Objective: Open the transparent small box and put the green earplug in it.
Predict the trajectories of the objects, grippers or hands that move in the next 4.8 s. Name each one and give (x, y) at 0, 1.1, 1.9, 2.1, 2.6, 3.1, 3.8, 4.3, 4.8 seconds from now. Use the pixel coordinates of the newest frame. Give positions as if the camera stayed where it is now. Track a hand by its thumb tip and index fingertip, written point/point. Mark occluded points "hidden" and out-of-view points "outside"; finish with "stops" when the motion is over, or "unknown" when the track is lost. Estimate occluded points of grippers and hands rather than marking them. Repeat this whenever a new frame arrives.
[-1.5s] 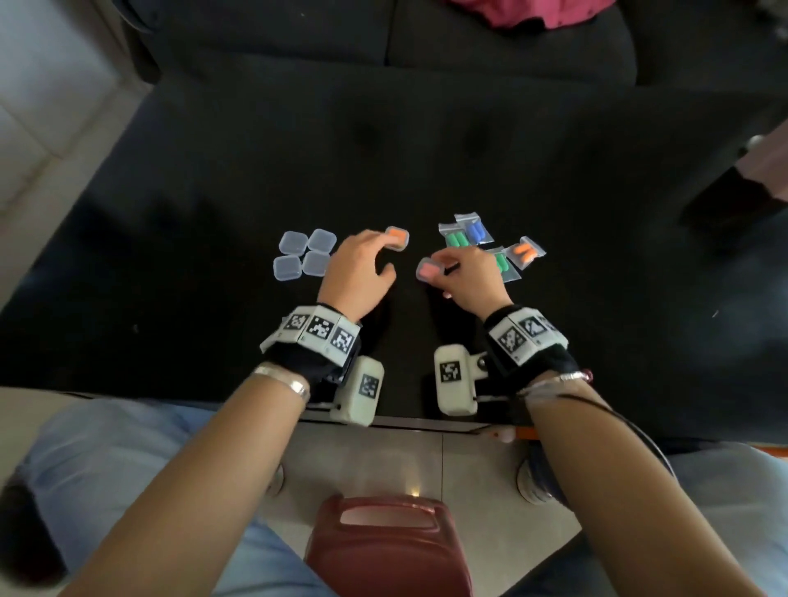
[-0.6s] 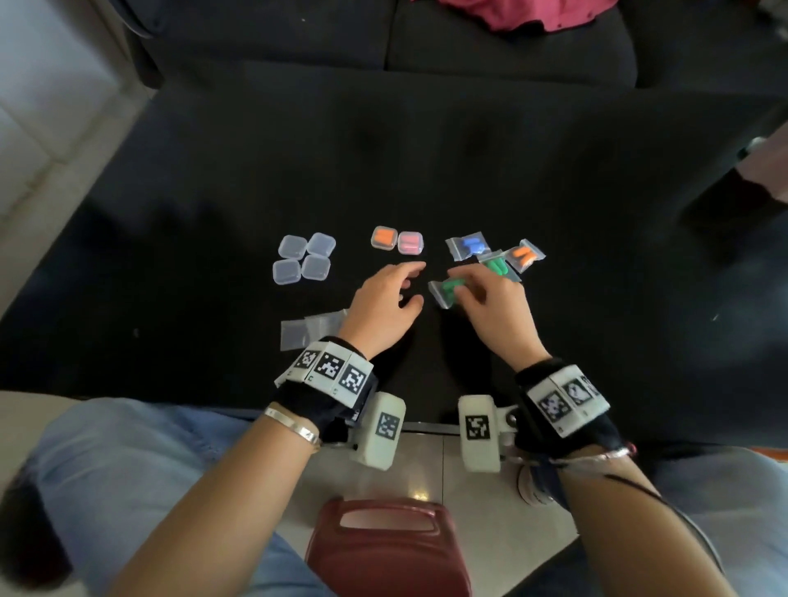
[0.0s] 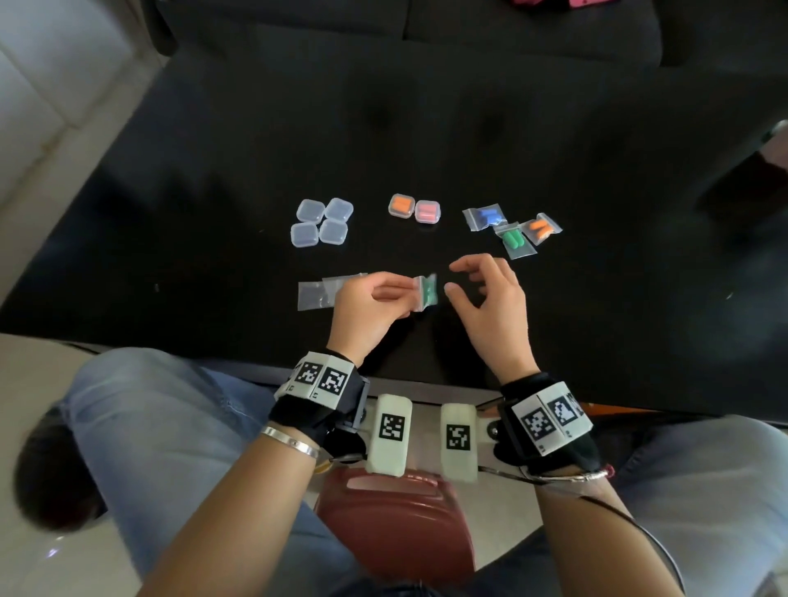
clear zip bag for green earplugs: (425, 291) (427, 310) (431, 322) (432, 314) (437, 317) (438, 299) (443, 306) (439, 302) (421, 295)
green earplug: (430, 286) (423, 303) (426, 318) (427, 307) (438, 311) (441, 295) (443, 308) (440, 299) (456, 307)
green earplug: (430, 297) (423, 316) (426, 325) (428, 319) (435, 325) (437, 305) (440, 313) (433, 306) (419, 301)
left hand: (419, 295)/(419, 286) (450, 332)/(456, 274) (452, 332)/(461, 291) (448, 328)/(455, 280) (431, 313)/(438, 299) (431, 294)/(430, 272) (438, 305)/(439, 299) (419, 295)/(418, 293) (411, 299)/(410, 286)
right hand: (450, 284)/(451, 266) (455, 305)/(450, 311) (449, 321)/(443, 320) (453, 316)/(442, 315) (452, 316)/(445, 312) (452, 306)/(444, 310) (449, 306)/(437, 309) (455, 300)/(453, 303) (467, 291)/(467, 287)

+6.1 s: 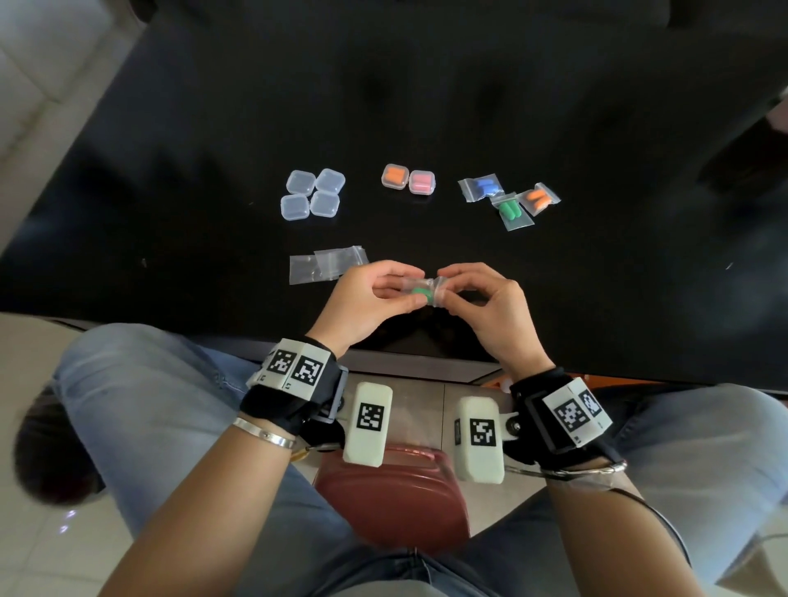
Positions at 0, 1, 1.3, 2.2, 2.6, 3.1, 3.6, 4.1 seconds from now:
clear zip bag for green earplugs: (422, 292) (405, 295) (369, 271) (347, 282) stops
green earplug: (422, 293) (441, 284) (447, 294) hidden hidden (449, 290) (449, 290) hidden
small clear plastic box: (324, 204) (324, 204) (324, 204) (320, 201) (326, 200) (431, 241) (432, 273) (431, 282)
left hand: (426, 300)/(427, 270) (405, 305)/(406, 267) (367, 277)/(368, 254) (289, 216)/(291, 194) (323, 217)/(319, 178) (427, 262)/(423, 233) (428, 274)/(438, 252) (441, 294)/(443, 267)
right hand: (438, 293)/(437, 292) (451, 279)/(446, 277) (457, 292)/(454, 285) (334, 201)/(310, 182) (321, 209)/(331, 195) (417, 248)/(424, 242) (432, 297)/(427, 245) (436, 285)/(429, 267)

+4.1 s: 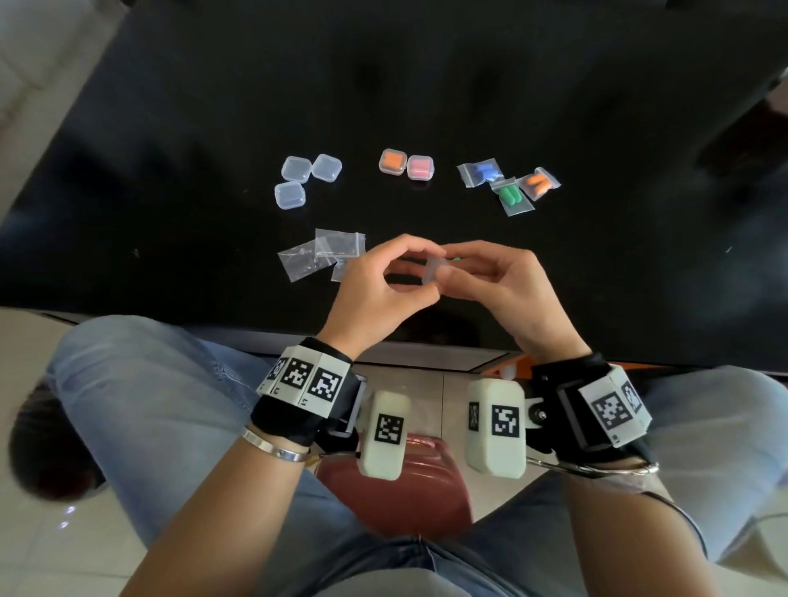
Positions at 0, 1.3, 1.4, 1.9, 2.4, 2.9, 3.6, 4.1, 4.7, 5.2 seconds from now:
green earplug: hidden (460, 271) (460, 272) (440, 270) (442, 271) (433, 276) (449, 172) (434, 168) stops
green earplug: hidden (458, 279) (458, 280) (440, 276) (445, 276) (433, 283) (449, 178) (434, 174) stops
small clear plastic box: (433, 268) (423, 274) (423, 276) (423, 278) (436, 275) (435, 280) (450, 173) (434, 171) stops
zip bag with blue earplugs: (480, 172) (480, 172) (480, 172) (480, 172) (480, 172) (480, 172) (491, 166) (499, 161) (491, 163) (485, 165)
left hand: (444, 280)/(446, 253) (417, 270)/(411, 250) (417, 268)/(412, 251) (427, 270)/(421, 254) (451, 282)/(438, 255) (455, 297)/(449, 255) (398, 179)/(417, 148) (385, 183)/(396, 149) (392, 182)/(411, 155) (296, 196)/(296, 170)
right hand: (438, 271)/(431, 253) (453, 280)/(457, 261) (455, 281)/(457, 261) (430, 281)/(435, 263) (471, 268)/(463, 255) (444, 278)/(450, 263) (460, 177)/(447, 153) (443, 173)/(436, 146) (443, 168)/(439, 143) (338, 184)/(316, 147)

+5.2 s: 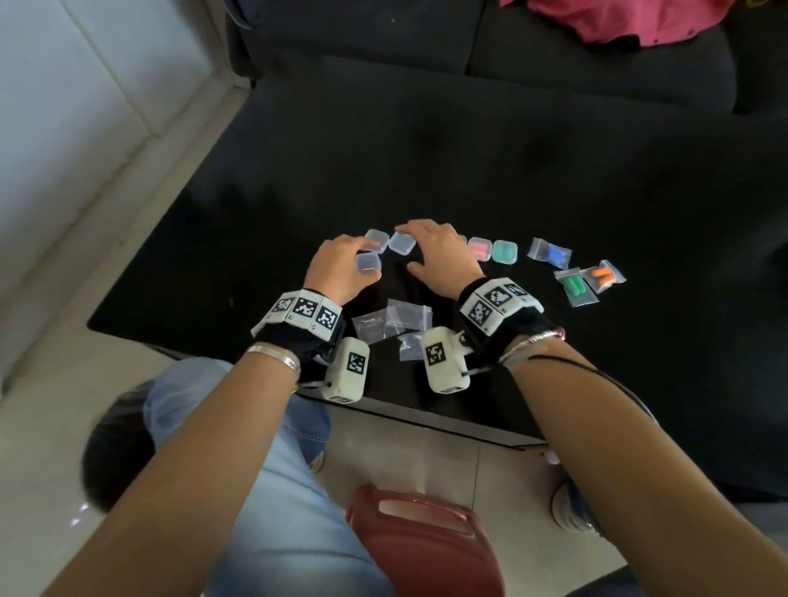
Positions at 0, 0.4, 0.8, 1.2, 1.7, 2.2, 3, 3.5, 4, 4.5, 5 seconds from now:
small clear plastic box: (401, 243) (411, 260) (496, 330) (508, 366) (513, 359) (520, 344) (506, 340) (510, 347) stops
clear zip bag for green earplugs: (575, 287) (575, 287) (575, 287) (575, 287) (575, 287) (575, 287) (548, 344) (531, 362) (548, 338) (536, 352) (516, 356)
pair of green earplugs: (574, 286) (574, 286) (574, 286) (574, 286) (574, 286) (574, 286) (549, 344) (531, 363) (548, 339) (539, 352) (515, 356)
left hand: (375, 268)/(377, 244) (411, 276)/(410, 239) (500, 347)/(503, 307) (517, 378)/(514, 352) (515, 373)/(512, 352) (494, 333)/(513, 336) (496, 338)/(501, 314) (513, 373)/(516, 362) (537, 356)/(537, 353) (554, 384)/(557, 321) (541, 375)/(534, 338)
right hand: (414, 261)/(398, 227) (407, 262)/(410, 253) (498, 329)/(495, 315) (511, 360)/(504, 344) (506, 361)/(506, 349) (535, 340)/(525, 326) (557, 345)/(560, 320) (541, 349)/(537, 331) (540, 350)/(541, 358) (557, 354)/(549, 368) (551, 359)/(559, 357)

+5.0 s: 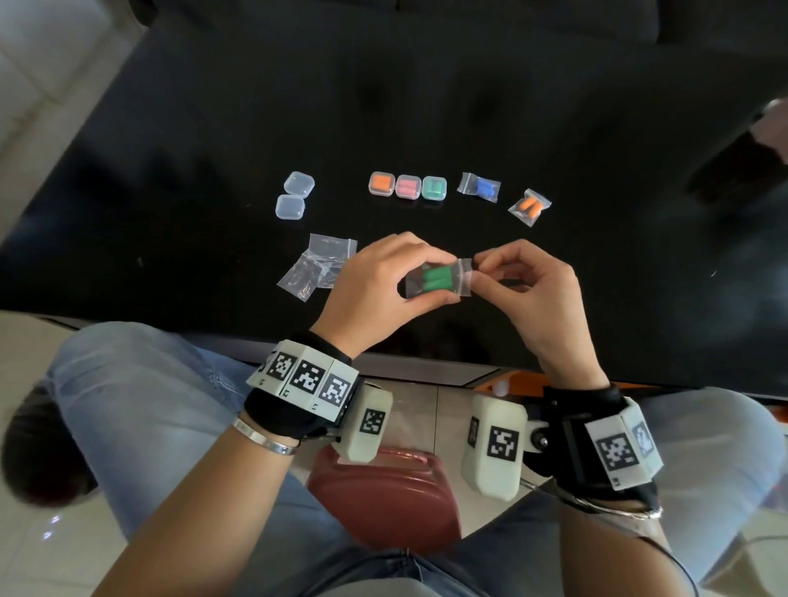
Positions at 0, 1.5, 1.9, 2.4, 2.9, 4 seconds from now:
clear zip bag for green earplugs: (438, 279) (448, 283) (422, 278) (339, 250) stops
pair of green earplugs: (437, 279) (451, 283) (431, 275) (447, 250) (427, 262) (421, 265)
left hand: (458, 291)/(451, 256) (435, 285)/(439, 251) (408, 275)/(410, 248) (346, 247)/(336, 211) (401, 263)/(403, 230) (430, 276)/(428, 242)
right hand: (468, 275)/(475, 271) (467, 282)/(465, 278) (447, 273)/(446, 268) (457, 245)/(459, 239) (442, 250)/(446, 254) (456, 250)/(446, 242)

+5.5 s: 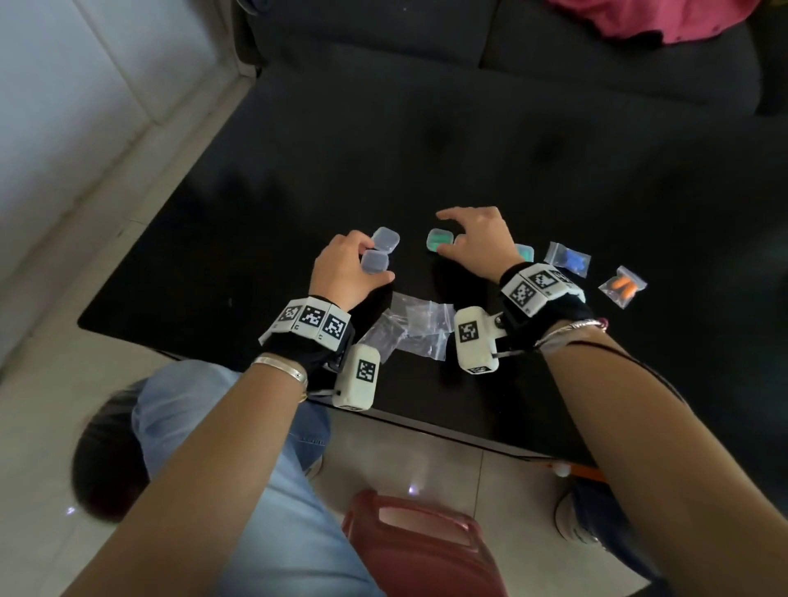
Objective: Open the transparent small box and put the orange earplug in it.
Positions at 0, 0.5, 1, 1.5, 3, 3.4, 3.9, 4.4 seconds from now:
small clear plastic box: (374, 260) (472, 300) (543, 368) (534, 381) hidden (525, 344) hidden hidden
zip bag with orange earplugs: (623, 287) (623, 287) (623, 287) (623, 287) (561, 345) (547, 343) (542, 349) (536, 353)
left hand: (392, 275)/(372, 247) (477, 319)/(470, 276) (546, 384)/(545, 336) (536, 400)/(541, 353) (543, 350)/(554, 335) (538, 365)/(534, 355) (550, 378)/(550, 356) (539, 370)/(540, 356)
right hand: (441, 244)/(441, 216) (477, 304)/(483, 280) (558, 367)/(539, 351) (534, 382)/(535, 358) (577, 343)/(588, 313) (556, 364)/(556, 353) (553, 360)/(547, 356) (553, 358)/(540, 352)

